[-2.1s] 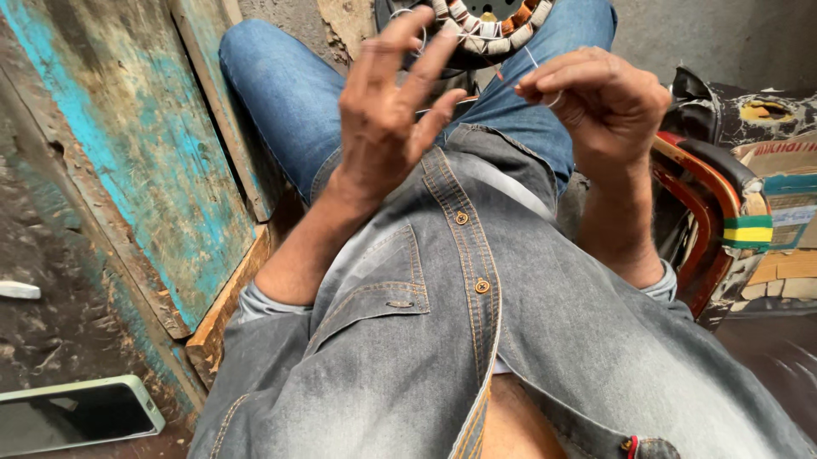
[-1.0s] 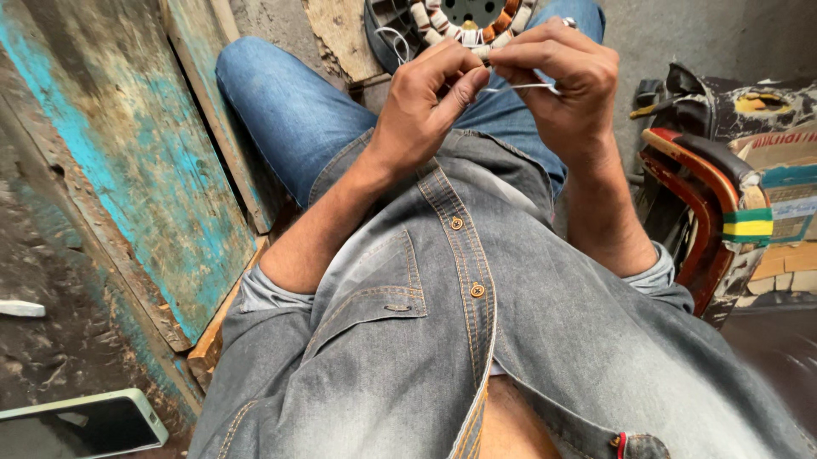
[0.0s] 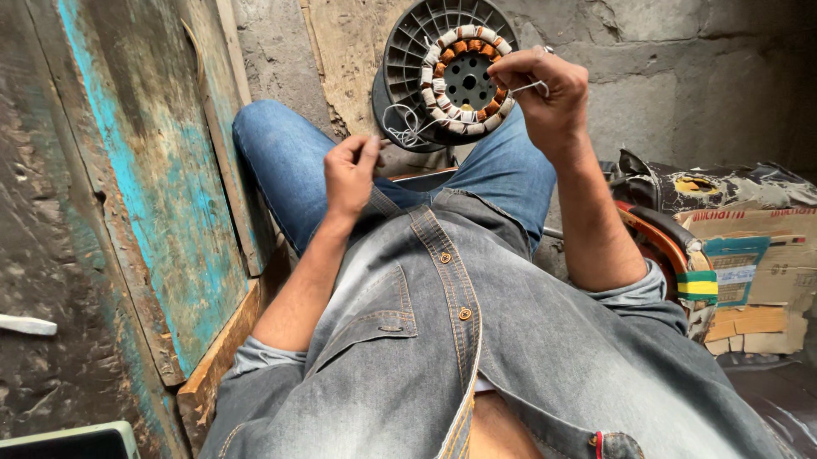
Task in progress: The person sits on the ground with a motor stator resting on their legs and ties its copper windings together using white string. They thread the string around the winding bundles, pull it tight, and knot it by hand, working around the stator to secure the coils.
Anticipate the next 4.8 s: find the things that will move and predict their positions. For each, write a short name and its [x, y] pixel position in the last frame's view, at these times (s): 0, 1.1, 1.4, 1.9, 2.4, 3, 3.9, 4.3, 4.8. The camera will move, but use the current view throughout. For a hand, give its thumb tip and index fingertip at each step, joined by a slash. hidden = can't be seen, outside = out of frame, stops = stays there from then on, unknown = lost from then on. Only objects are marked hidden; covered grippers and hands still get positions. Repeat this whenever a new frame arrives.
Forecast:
white string: [492, 105] [536, 102] [548, 100] [539, 119] [543, 118] [501, 120] [524, 75] [528, 72] [517, 76]
left hand: [380, 134]/[386, 145] [417, 148]/[417, 155] [468, 134]/[466, 120] [486, 126]/[496, 138] [479, 116]/[490, 144] [483, 116]/[466, 143] [418, 147]/[412, 174] [424, 145]/[417, 172] [425, 144]/[418, 169]
right hand: [500, 68]/[497, 66] [527, 74]/[525, 68] [535, 74]/[534, 67] [535, 90]/[532, 82] [531, 98]/[519, 94] [497, 88]/[494, 87] [522, 33]/[513, 33] [517, 32]/[512, 30] [501, 36]/[503, 38]

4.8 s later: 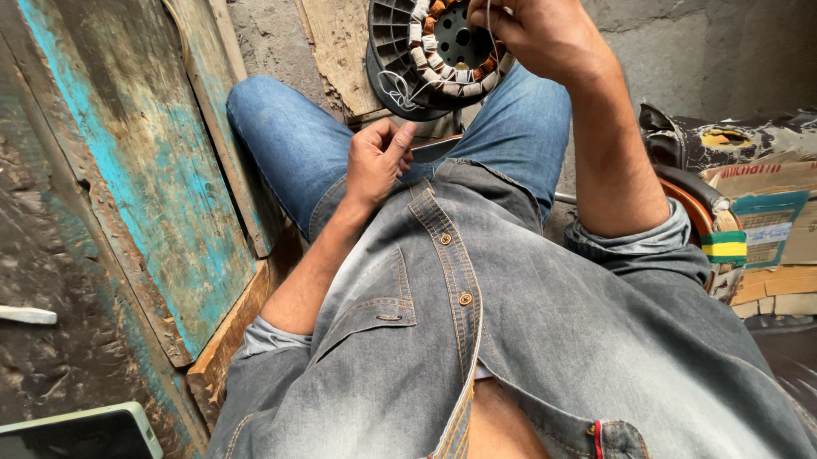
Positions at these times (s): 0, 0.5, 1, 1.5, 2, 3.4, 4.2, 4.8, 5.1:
white string: [494, 54] [502, 50] [503, 55] [502, 54] [493, 54] [464, 57] [460, 47] stops
left hand: [411, 125]/[406, 149] [416, 121]/[412, 144] [420, 123]/[414, 144] [418, 124]/[412, 143] [451, 133]/[443, 129] [445, 31]/[439, 33] [443, 35]/[444, 24] [437, 26]/[429, 22] [437, 23]/[428, 23]
right hand: [475, 15]/[477, 17] [486, 1]/[486, 4] [488, 28]/[476, 22] [483, 25]/[478, 23] [475, 26]/[467, 28] [453, 33]/[443, 22] [452, 19]/[450, 21] [454, 10]/[451, 10] [454, 1]/[444, 7]

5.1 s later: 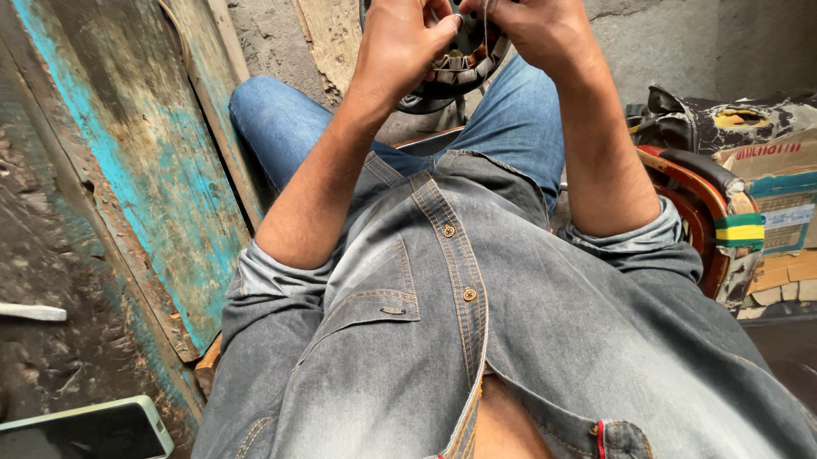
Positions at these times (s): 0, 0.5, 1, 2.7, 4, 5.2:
white string: [486, 36] [490, 33] [489, 37] [476, 52] [510, 58] [491, 66]
left hand: [458, 15]/[448, 16] [459, 22]/[446, 18] [455, 30]/[444, 27] [455, 41]/[444, 40] [398, 94]/[401, 103] [337, 117]/[331, 127]

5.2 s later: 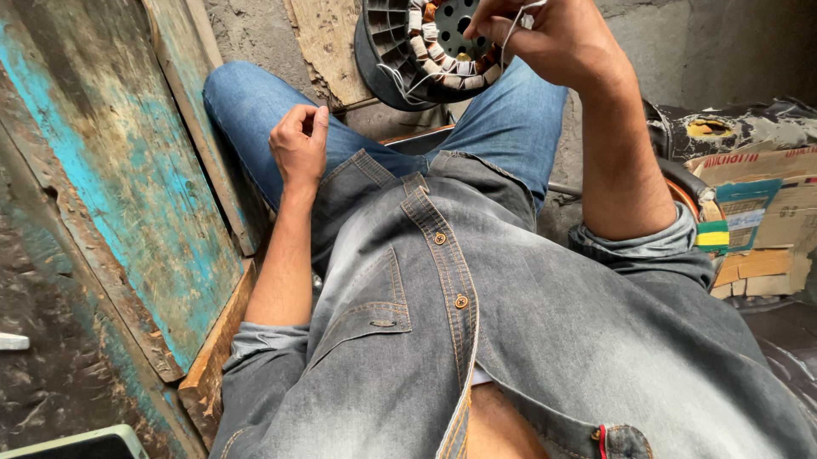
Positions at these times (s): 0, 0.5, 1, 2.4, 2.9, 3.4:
white string: [503, 54] [496, 57] [485, 57] [463, 54] [465, 58] [467, 62]
left hand: [326, 100]/[319, 111] [325, 102]/[317, 112] [325, 104]/[316, 113] [432, 55]/[418, 48] [450, 46]/[438, 36] [451, 48]/[437, 46]
right hand: [484, 23]/[479, 22] [479, 26]/[473, 23] [474, 31]/[469, 29] [454, 19]/[445, 25] unknown

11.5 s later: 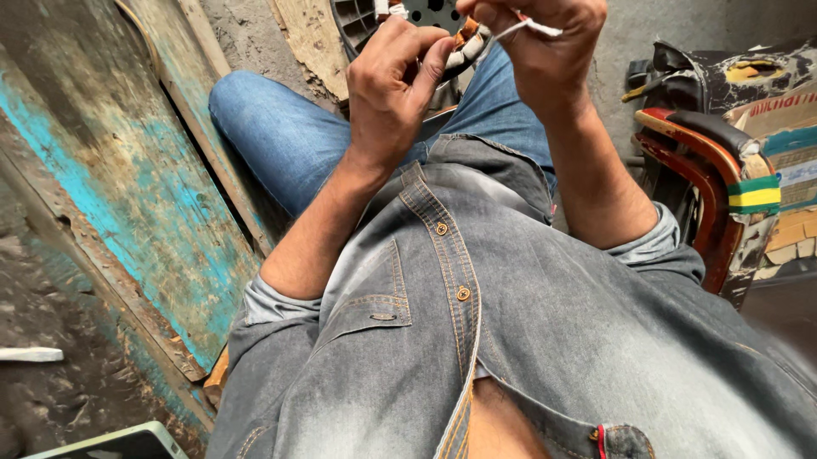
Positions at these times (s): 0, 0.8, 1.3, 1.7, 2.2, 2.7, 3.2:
white string: [495, 37] [500, 16] outside outside outside outside outside
left hand: [449, 43]/[444, 40] [414, 46]/[421, 70] [312, 85]/[313, 104] [321, 63]/[316, 84] [321, 54]/[315, 74] [323, 48]/[317, 68] [324, 47]/[316, 67]
right hand: [475, 8]/[474, 4] outside outside outside outside outside outside

